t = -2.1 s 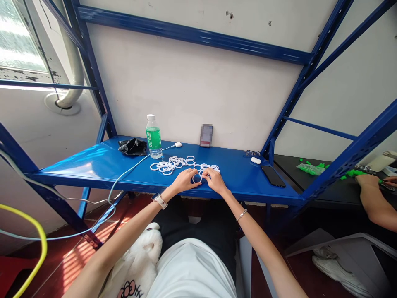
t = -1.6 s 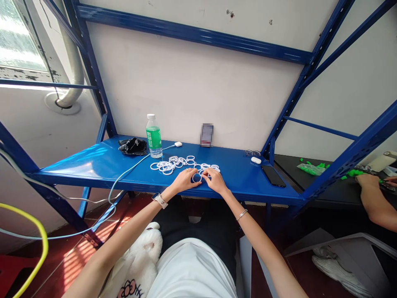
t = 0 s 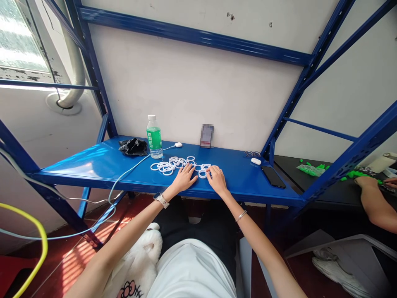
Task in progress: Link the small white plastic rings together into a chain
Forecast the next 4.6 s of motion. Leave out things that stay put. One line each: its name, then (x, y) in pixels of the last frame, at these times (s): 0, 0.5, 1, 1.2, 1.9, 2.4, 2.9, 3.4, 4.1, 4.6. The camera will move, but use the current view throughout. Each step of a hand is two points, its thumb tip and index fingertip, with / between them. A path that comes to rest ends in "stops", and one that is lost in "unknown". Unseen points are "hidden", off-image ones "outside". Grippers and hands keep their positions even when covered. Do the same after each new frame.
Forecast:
left hand: (197, 176)/(197, 168) (195, 174)/(195, 168) (194, 172)/(199, 167) (196, 173)/(201, 167) (201, 178)/(201, 174) (198, 170)/(196, 180) (198, 170)/(196, 180) (201, 179)/(203, 170) stops
right hand: (208, 171)/(206, 173) (206, 173)/(204, 175) (206, 173)/(203, 172) (205, 173)/(202, 168) (205, 173)/(200, 167) (203, 174)/(198, 169) (203, 173)/(199, 173) stops

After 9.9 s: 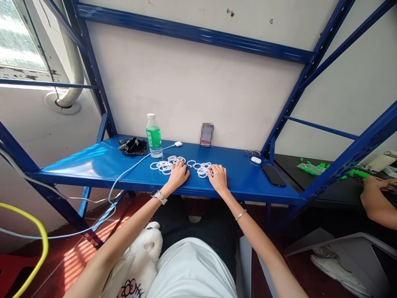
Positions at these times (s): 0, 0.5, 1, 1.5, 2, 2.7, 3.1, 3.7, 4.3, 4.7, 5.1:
white plastic ring: hidden (183, 161) (182, 161) (183, 159) (198, 162) (198, 163) (199, 163) (199, 163) (199, 163) (198, 163) hidden
left hand: (188, 169)/(189, 168) (187, 169)/(188, 168) (187, 169)/(187, 169) (187, 168)/(189, 166) (195, 174)/(201, 171) (195, 176)/(202, 173) (196, 176)/(203, 172) (196, 176)/(203, 172) (196, 177)/(202, 172) (196, 177)/(203, 172) (196, 173)/(199, 170)
right hand: (209, 168)/(207, 171) (209, 169)/(207, 171) (208, 170)/(206, 172) (207, 170)/(205, 172) (206, 169)/(204, 170) (204, 171)/(201, 168) (204, 173)/(200, 169) (205, 173)/(200, 168) (204, 173)/(199, 167) stops

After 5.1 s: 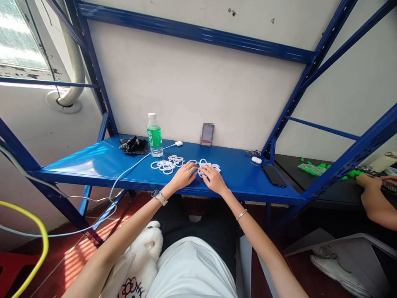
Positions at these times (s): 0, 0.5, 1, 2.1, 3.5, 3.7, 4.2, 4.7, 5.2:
left hand: (196, 172)/(200, 170) (196, 169)/(195, 170) (195, 167)/(192, 172) (197, 169)/(193, 175) (196, 169)/(192, 176) (196, 169)/(192, 176) (197, 170)/(191, 177) (202, 180)/(199, 172) (201, 179)/(199, 172)
right hand: (203, 175)/(197, 168) (202, 177)/(193, 172) (201, 178)/(195, 174) (204, 171)/(201, 169) (202, 173)/(200, 173) stops

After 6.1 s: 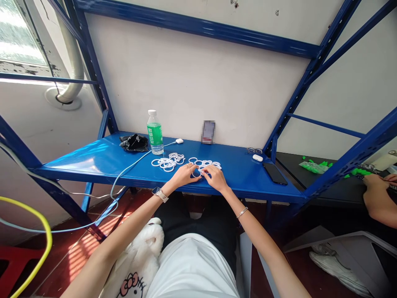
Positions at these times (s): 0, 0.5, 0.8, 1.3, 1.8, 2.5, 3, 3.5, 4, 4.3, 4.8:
white plastic ring: hidden hidden hidden hidden (183, 159) (183, 158) (184, 159) (194, 156) (201, 160) stops
left hand: (201, 176)/(200, 170) (191, 166)/(190, 166) (189, 166)/(188, 168) (188, 166)/(187, 168) (188, 166)/(187, 168) (187, 166)/(187, 168) (187, 166)/(188, 168) (194, 168)/(198, 164) (197, 172)/(204, 170) stops
right hand: (202, 172)/(201, 172) (211, 165)/(210, 167) (211, 165)/(210, 167) (210, 167)/(208, 168) (207, 169)/(205, 171) (207, 170)/(204, 172) (207, 170)/(204, 172) (206, 168)/(204, 165) stops

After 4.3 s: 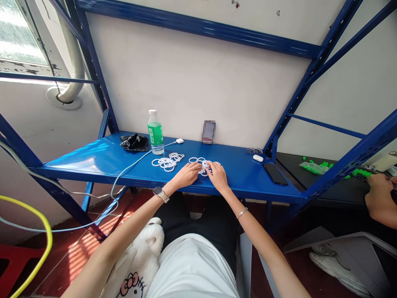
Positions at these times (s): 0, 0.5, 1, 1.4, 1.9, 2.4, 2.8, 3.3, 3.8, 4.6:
white plastic ring: (202, 161) (202, 162) (202, 162) (202, 161) (203, 162) (202, 161) (203, 164) (202, 167) (201, 168) (203, 170)

